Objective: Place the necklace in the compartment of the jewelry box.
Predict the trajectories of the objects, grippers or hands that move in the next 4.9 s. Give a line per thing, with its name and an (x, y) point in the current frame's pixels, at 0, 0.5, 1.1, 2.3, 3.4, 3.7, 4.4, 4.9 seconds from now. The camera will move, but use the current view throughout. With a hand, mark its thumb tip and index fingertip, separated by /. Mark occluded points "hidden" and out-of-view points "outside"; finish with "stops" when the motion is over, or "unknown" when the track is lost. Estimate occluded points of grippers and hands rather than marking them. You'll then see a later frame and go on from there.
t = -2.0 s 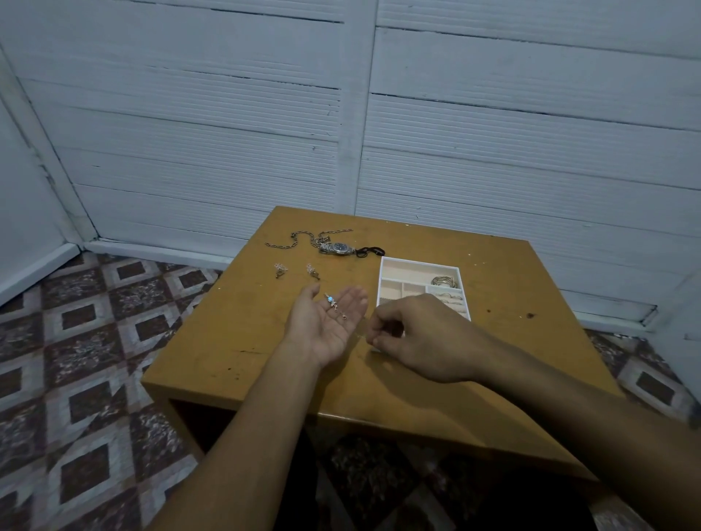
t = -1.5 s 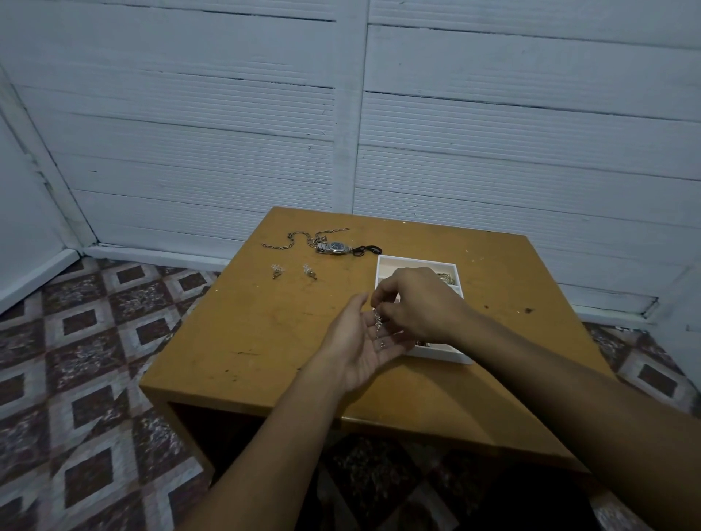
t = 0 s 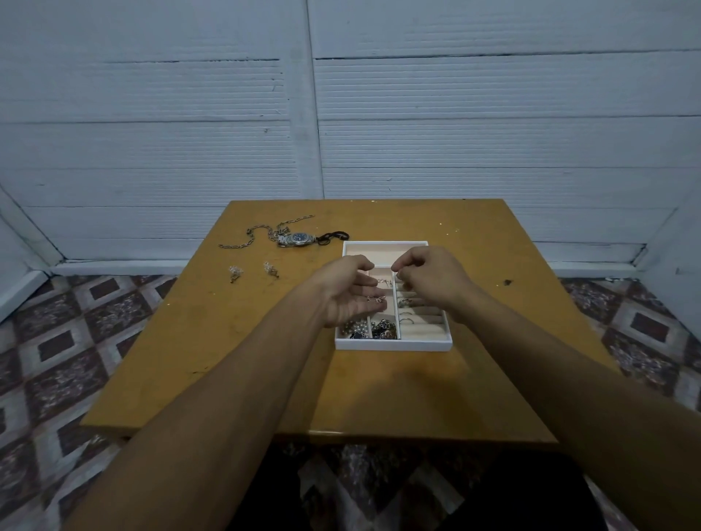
small pale dangling earring: (271, 269) (271, 269) (271, 269) (271, 269) (262, 295) (273, 305) (330, 315) (338, 320)
left hand: (376, 271)/(381, 286) (394, 270)/(388, 288) (392, 249)/(393, 272) (249, 296)/(253, 285) (234, 275)/(248, 280) (250, 276)/(279, 282) (303, 298)/(331, 307) (321, 300)/(344, 307)
right hand: (404, 271)/(392, 273) (409, 270)/(397, 273) (413, 273)/(402, 277) (289, 283)/(287, 265) (261, 274)/(263, 274) (269, 284)/(268, 286) (327, 290)/(316, 288) (348, 289)/(336, 288)

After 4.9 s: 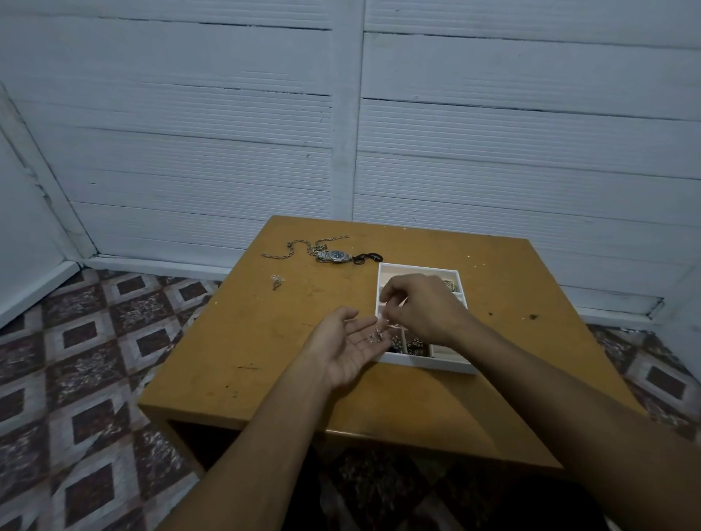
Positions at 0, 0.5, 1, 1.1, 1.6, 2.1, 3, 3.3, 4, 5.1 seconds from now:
small pale dangling earring: (377, 333) (382, 296) (388, 299) (394, 301) stops
small pale dangling earring: (276, 281) (276, 281) (276, 281) (276, 281) (276, 281) (276, 281) (284, 290) (302, 294) hidden hidden
left hand: (363, 313)/(383, 322) (379, 278)/(388, 285) (386, 269)/(389, 281) (389, 266)/(392, 281) (366, 272)/(372, 279) (279, 287)/(278, 276) (266, 290)/(268, 276) (284, 290)/(286, 279) (337, 303)/(366, 309) (373, 308)/(397, 316)
right hand: (391, 305)/(380, 302) (429, 280)/(424, 280) (422, 284)/(416, 284) (422, 284)/(416, 284) (393, 286)/(386, 286) (304, 288)/(301, 281) (286, 280)/(289, 282) (301, 282)/(304, 288) (376, 315)/(372, 317) (387, 306)/(384, 306)

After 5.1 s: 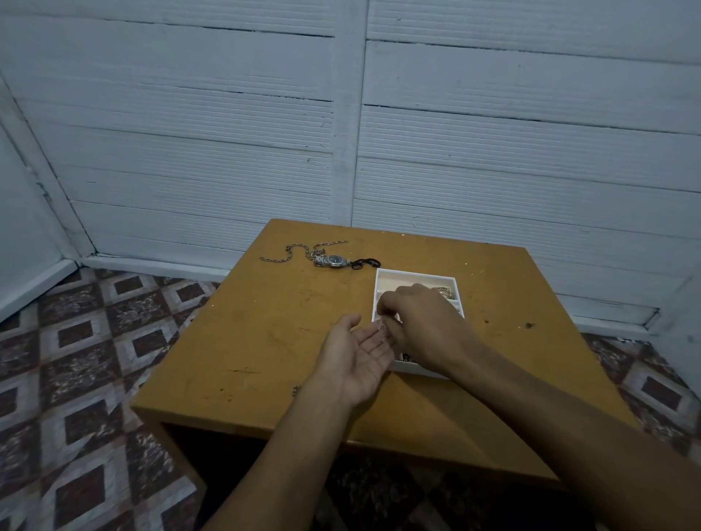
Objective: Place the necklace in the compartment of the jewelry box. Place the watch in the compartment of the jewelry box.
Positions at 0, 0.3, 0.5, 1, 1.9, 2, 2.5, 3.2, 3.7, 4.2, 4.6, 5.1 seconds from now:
small pale dangling earring: hidden (386, 333) (378, 324) (375, 304) (390, 305) stops
silver chain necklace: (305, 249) (305, 249) (305, 249) (305, 249) (305, 249) (305, 249) (305, 249) (277, 265) (289, 243) (290, 229) (286, 222) (298, 248)
left hand: (369, 314)/(393, 323) (368, 314)/(392, 322) (367, 302)/(387, 312) (379, 276)/(389, 287) (394, 266)/(396, 278) (388, 263)/(391, 274) (283, 261)/(286, 265) (267, 255)/(267, 249) (266, 244)/(264, 233) (260, 230)/(258, 220) (232, 205)/(236, 197) (265, 216)/(266, 208)
right hand: (383, 312)/(381, 313) (399, 308)/(392, 306) (417, 300)/(406, 299) (418, 305)/(415, 296) (411, 291)/(406, 286) (408, 286)/(401, 281) (327, 262)/(321, 257) (287, 257)/(282, 256) (289, 215)/(287, 217) (276, 174)/(276, 176) (264, 159)/(263, 163) (272, 194)/(271, 199)

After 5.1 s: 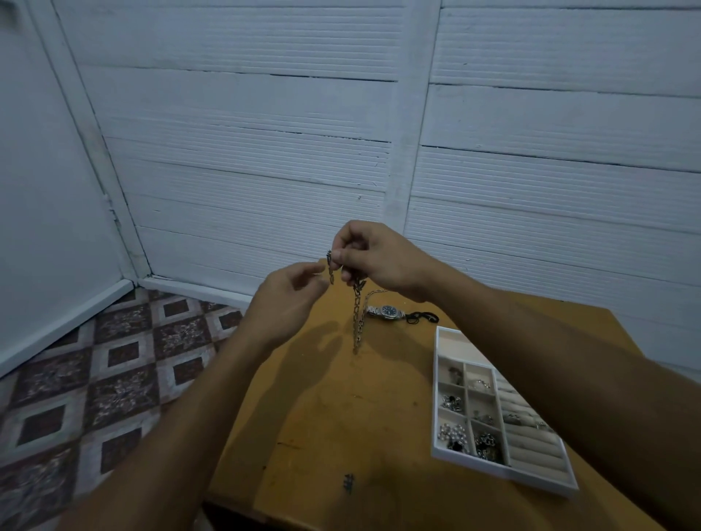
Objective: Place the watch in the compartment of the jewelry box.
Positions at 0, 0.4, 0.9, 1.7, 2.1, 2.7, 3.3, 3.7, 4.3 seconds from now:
silver chain necklace: (357, 307) (361, 329) (328, 290) (300, 298) (324, 327) (402, 320) (423, 266) (405, 289) (407, 340)
left hand: (327, 274)/(327, 262) (319, 269)/(322, 292) (277, 255)/(264, 277) (249, 222)/(260, 224) (237, 238)/(263, 244) (320, 270)/(344, 277) (355, 349)/(358, 367) (385, 340)/(424, 361) (380, 291)/(392, 285)
right hand: (337, 251)/(335, 256) (341, 294)/(339, 288) (341, 309)/(332, 313) (315, 333)/(305, 336) (364, 338)/(354, 345) (433, 332)/(424, 340) (456, 243)/(447, 259) (425, 244)/(417, 263) (422, 354)/(417, 364)

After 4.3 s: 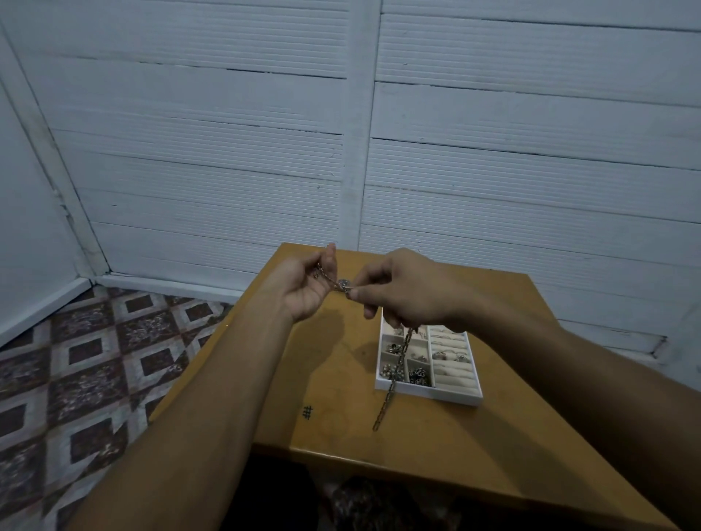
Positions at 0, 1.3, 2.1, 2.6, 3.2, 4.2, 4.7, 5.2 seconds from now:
silver chain necklace: (348, 291) (363, 308) (358, 331) (367, 325) (348, 320) (376, 344) (374, 349) (377, 351)
left hand: (326, 254)/(334, 248) (365, 288)/(379, 313) (349, 302)/(384, 323) (377, 303)/(388, 318) (350, 293)/(368, 298) (379, 290)/(398, 345) (398, 298)/(398, 354) (408, 304)/(398, 361)
right hand: (352, 291)/(350, 300) (382, 275)/(381, 283) (390, 283)/(382, 286) (379, 331)/(371, 312) (395, 356)/(384, 355) (406, 332)/(390, 319) (405, 365)/(390, 351) (408, 357)/(400, 346)

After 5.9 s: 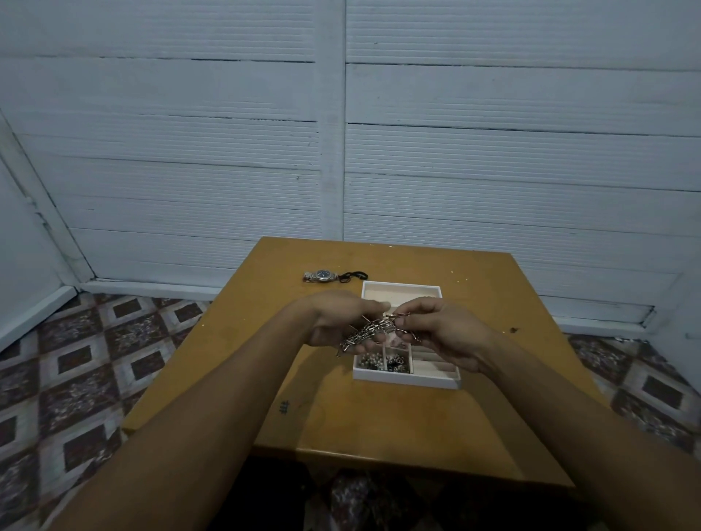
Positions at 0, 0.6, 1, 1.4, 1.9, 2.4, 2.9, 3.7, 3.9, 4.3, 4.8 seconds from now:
silver chain necklace: (371, 331) (402, 300) (398, 291) (392, 288) (392, 287) (394, 280) (393, 281) (393, 295) stops
left hand: (388, 305)/(387, 328) (385, 312)/(388, 307) (385, 295)/(388, 287) (383, 288)/(387, 282) (389, 272)/(395, 268) (392, 268)/(396, 263) (395, 268)/(397, 262) (381, 290)/(384, 282) (379, 289)/(379, 285) (385, 291)/(382, 285) (380, 286)/(378, 282)
right hand: (398, 326)/(395, 317) (416, 301)/(413, 295) (415, 296)/(411, 291) (408, 285)/(403, 282) (397, 290)/(395, 284) (398, 282)/(398, 286) (383, 282)/(387, 288) (411, 295)/(405, 290) (410, 295)/(407, 292) (396, 294)/(400, 291) (400, 296)/(398, 288)

